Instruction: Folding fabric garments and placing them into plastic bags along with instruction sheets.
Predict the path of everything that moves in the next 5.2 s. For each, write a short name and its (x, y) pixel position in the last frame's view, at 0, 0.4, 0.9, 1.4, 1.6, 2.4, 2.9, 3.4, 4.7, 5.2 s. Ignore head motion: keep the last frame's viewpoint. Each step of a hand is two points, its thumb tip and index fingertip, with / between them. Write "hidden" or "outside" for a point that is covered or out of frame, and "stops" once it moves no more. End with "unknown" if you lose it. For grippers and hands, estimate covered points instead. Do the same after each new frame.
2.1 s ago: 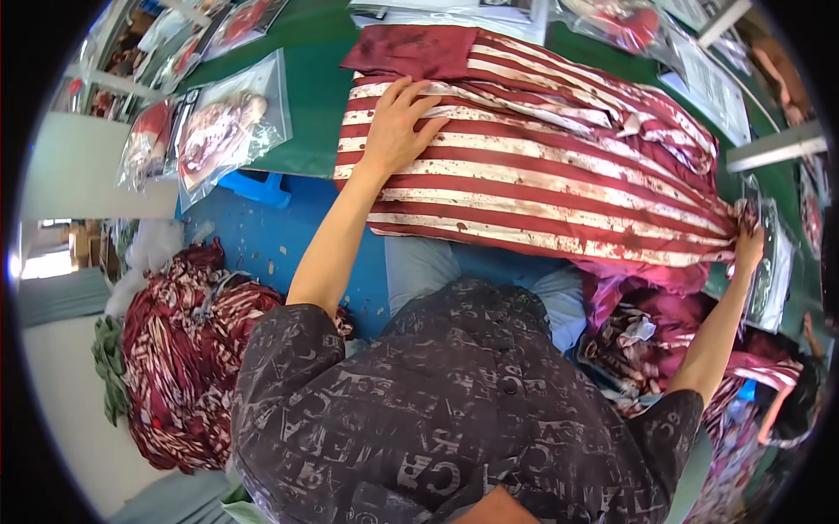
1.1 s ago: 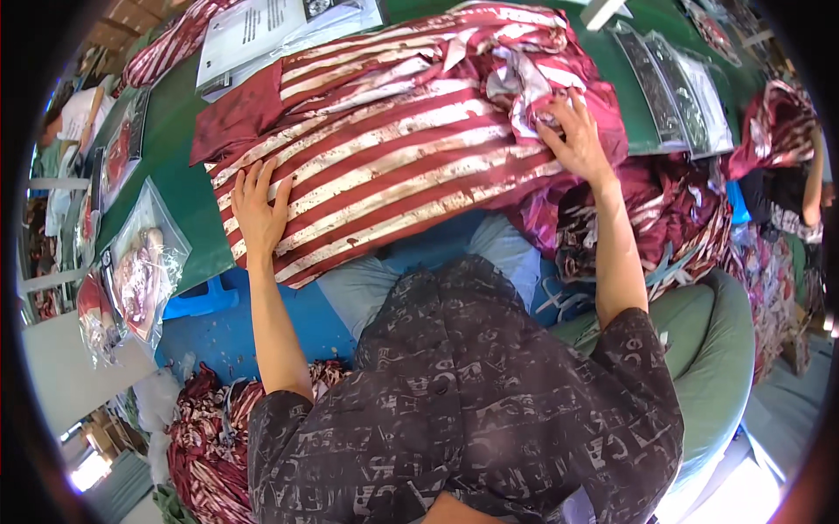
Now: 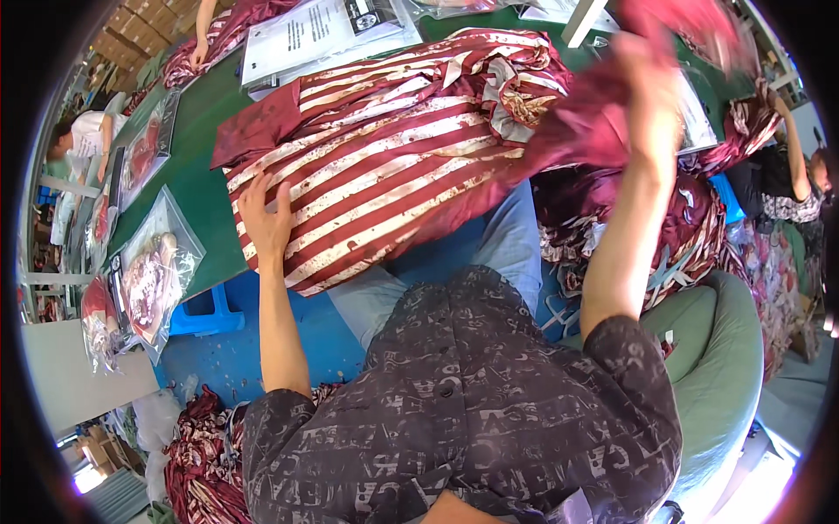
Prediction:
red and white striped costume: (400, 155) (395, 150) (390, 151) (376, 150) (382, 157) (368, 162) (365, 161) (329, 112) (382, 134) (385, 140)
left hand: (286, 187)/(268, 170) (218, 198)/(237, 183) (238, 172)/(244, 172) (199, 203)/(193, 193) (231, 236)/(234, 234) (293, 271)/(280, 259) (263, 270)/(255, 254) (179, 166)/(191, 167) (223, 167)/(224, 182) (215, 208)/(215, 210)
right hand: (624, 67)/(610, 53) (506, 93)/(506, 69) (521, 89)/(524, 87) (545, 71)/(551, 76) (527, 75)/(539, 79) (543, 100)/(534, 82) (516, 176)/(485, 158) (465, 40)/(472, 43) (413, 73)/(431, 73) (462, 58)/(475, 61)

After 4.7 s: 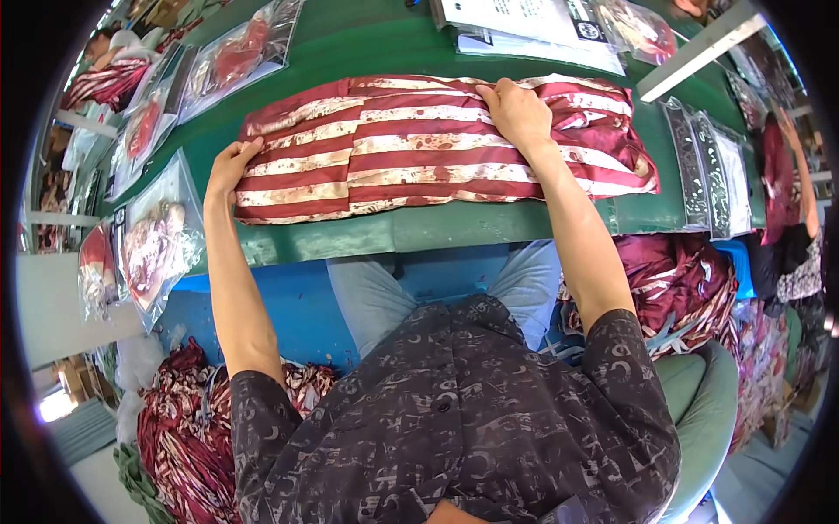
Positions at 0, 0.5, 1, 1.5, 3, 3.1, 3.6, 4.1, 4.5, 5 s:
red and white striped costume: (439, 147) (442, 157) (410, 160) (412, 156) (418, 149) (416, 146) (293, 195) (304, 181) (329, 170) (326, 169)
left hand: (255, 136)/(253, 152) (238, 181)/(238, 183) (232, 186)/(243, 201) (245, 216)/(248, 227) (451, 127)/(436, 121) (451, 126)/(437, 121) (264, 158)/(282, 138) (234, 227)/(244, 212) (264, 198)/(245, 185) (237, 243)/(220, 233)
right hand: (490, 90)/(508, 94) (544, 88)/(556, 93) (511, 117)/(529, 109) (507, 108)/(522, 114) (605, 115)/(615, 118) (616, 107)/(623, 109) (268, 82)/(279, 70) (281, 86)/(286, 77) (289, 81)/(319, 80) (284, 95)/(309, 79)

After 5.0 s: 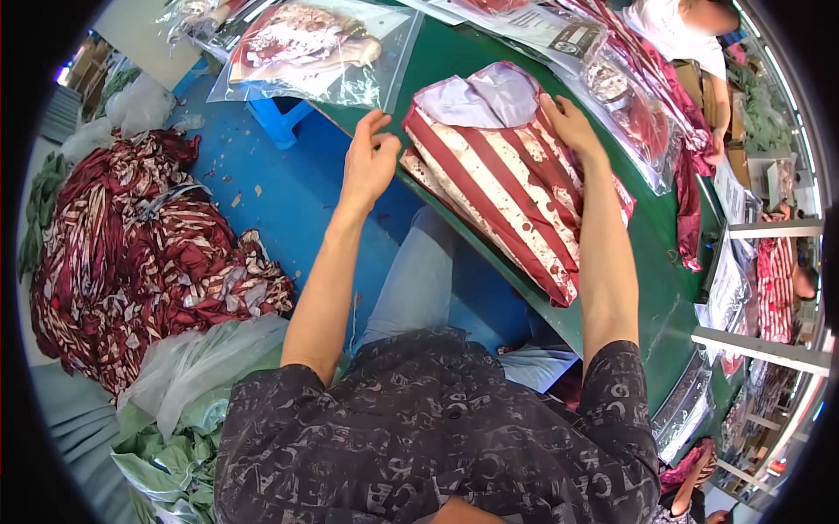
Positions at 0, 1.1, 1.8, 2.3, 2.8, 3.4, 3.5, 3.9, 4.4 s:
red and white striped costume: (505, 177) (527, 182) (507, 234) (537, 205) (537, 205) (537, 205) (537, 205) (535, 199) (541, 197)
clown mask in clear bag: (315, 50) (307, 54) (631, 187) (549, 188) (522, 205) (519, 199) (518, 201) (527, 203) (525, 205)
left hand: (391, 145)/(379, 116) (252, 71)/(259, 75) (571, 175)/(590, 189) (514, 271)/(530, 264) (503, 213)/(511, 160) (504, 206)/(504, 160) (505, 205)/(504, 160) (459, 143)/(484, 126) (459, 115)/(486, 122)
right hand: (542, 96)/(555, 102) (522, 270)/(509, 267) (651, 184)/(626, 156) (659, 176)/(657, 161) (516, 120)/(543, 118) (515, 124)/(535, 110) stops

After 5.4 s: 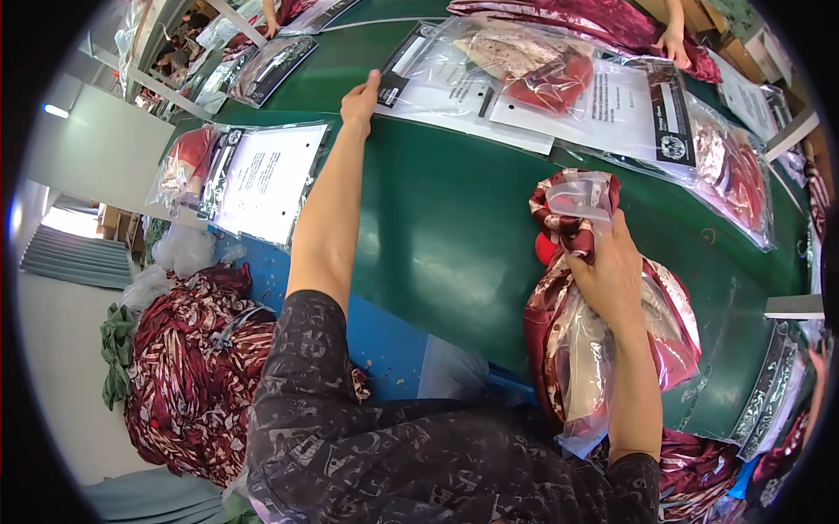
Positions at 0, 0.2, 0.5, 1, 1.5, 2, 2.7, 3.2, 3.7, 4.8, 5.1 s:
red and white striped costume: (590, 295) (583, 282) (581, 282) (574, 295) (569, 297) (524, 274) (437, 254) (506, 370) (513, 293) (405, 234) (393, 233)
clown mask in clear bag: (610, 321) (604, 310) (603, 309) (606, 313) (605, 312) (593, 290) (484, 245) (560, 355) (546, 285) (440, 210) (433, 208)
plastic packaging bag with instruction sheet: (456, 92) (450, 90) (453, 83) (224, 106) (360, 169) (308, 234) (228, 250) (240, 320) (345, 307) (280, 308) (285, 288)
left hand: (368, 80)/(365, 96) (376, 77)/(374, 82) (369, 60)/(371, 59) (113, 139)/(120, 135) (221, 153)/(225, 148) (424, 231)/(423, 218) (380, 203)/(385, 190) (476, 332)/(489, 321) (533, 343)/(543, 329) (479, 309)/(478, 289) (459, 315)/(450, 303)
right hand: (578, 254)/(591, 211) (571, 254)/(581, 209) (566, 248)/(577, 205) (571, 234)/(584, 200) (587, 212)/(597, 186) (565, 210)/(570, 178) (395, 199)/(393, 183) (487, 273)/(488, 240) (465, 222)/(468, 206) (370, 186)/(372, 156) (376, 174)/(373, 154)

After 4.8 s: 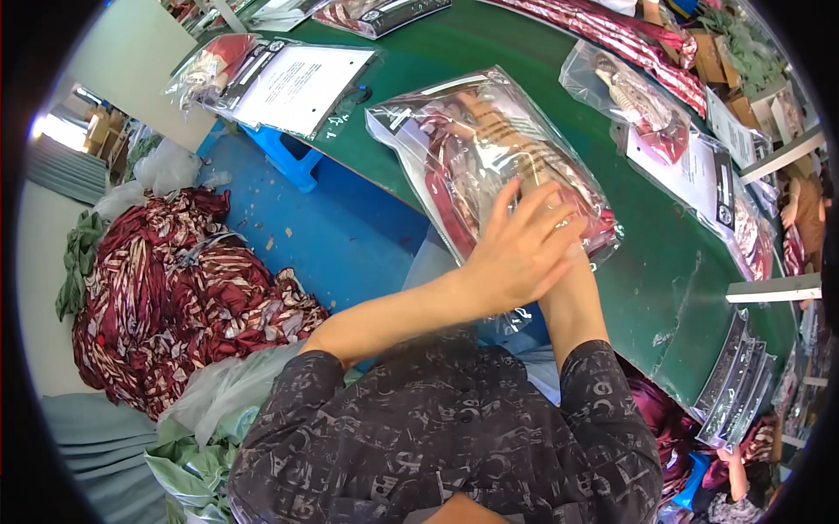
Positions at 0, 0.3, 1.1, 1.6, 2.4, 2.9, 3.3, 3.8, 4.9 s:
red and white striped costume: (505, 177) (504, 172) (527, 176) (518, 168) (525, 178) (539, 186) (538, 209) (462, 197) (448, 181)
clown mask in clear bag: (514, 173) (513, 168) (539, 170) (521, 161) (526, 172) (541, 181) (541, 197) (462, 191) (449, 169)
plastic packaging bag with instruction sheet: (492, 170) (491, 164) (517, 166) (503, 160) (523, 175) (539, 186) (537, 204) (460, 195) (448, 181)
left hand: (578, 259)/(586, 241) (536, 267)/(534, 252) (548, 259)/(545, 259) (542, 250)/(541, 250) (517, 260)/(517, 251) (523, 260)/(526, 244) (464, 255)/(456, 234) (418, 279)/(424, 275) (497, 220)/(513, 200)
right hand: (459, 125)/(466, 101) (475, 117)/(471, 99) (517, 130)/(515, 109) (458, 166)/(460, 133) (550, 183)/(557, 157) (570, 179)/(575, 164) (602, 253)/(608, 249) (574, 215)/(579, 207) (546, 226)/(544, 212)

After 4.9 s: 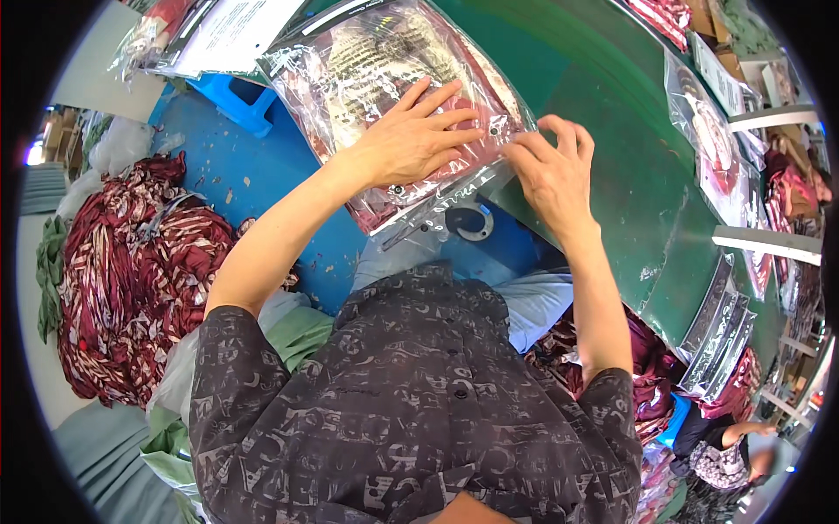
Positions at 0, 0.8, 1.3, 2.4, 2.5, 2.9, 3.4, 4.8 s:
red and white striped costume: (400, 111) (401, 124) (401, 134) (401, 132) (402, 132) (405, 137) (412, 146) (530, 42)
clown mask in clear bag: (400, 98) (402, 110) (401, 124) (400, 123) (401, 123) (406, 128) (413, 138) (540, 40)
plastic packaging bag with instruction sheet: (400, 111) (402, 126) (401, 139) (403, 137) (404, 137) (409, 140) (414, 150) (528, 36)
left hand: (460, 151)/(478, 128) (453, 167)/(466, 145) (452, 170)/(466, 149) (395, 201)/(400, 191) (397, 205)/(402, 194) (405, 215)/(410, 199) (403, 219)/(409, 208) (470, 217)/(486, 162)
right hand: (518, 156)/(515, 140) (507, 138)/(506, 135) (501, 140)/(506, 136) (423, 196)/(422, 189) (422, 191)/(422, 185) (429, 188)/(428, 179) (434, 191)/(436, 182) (638, 93)/(642, 67)

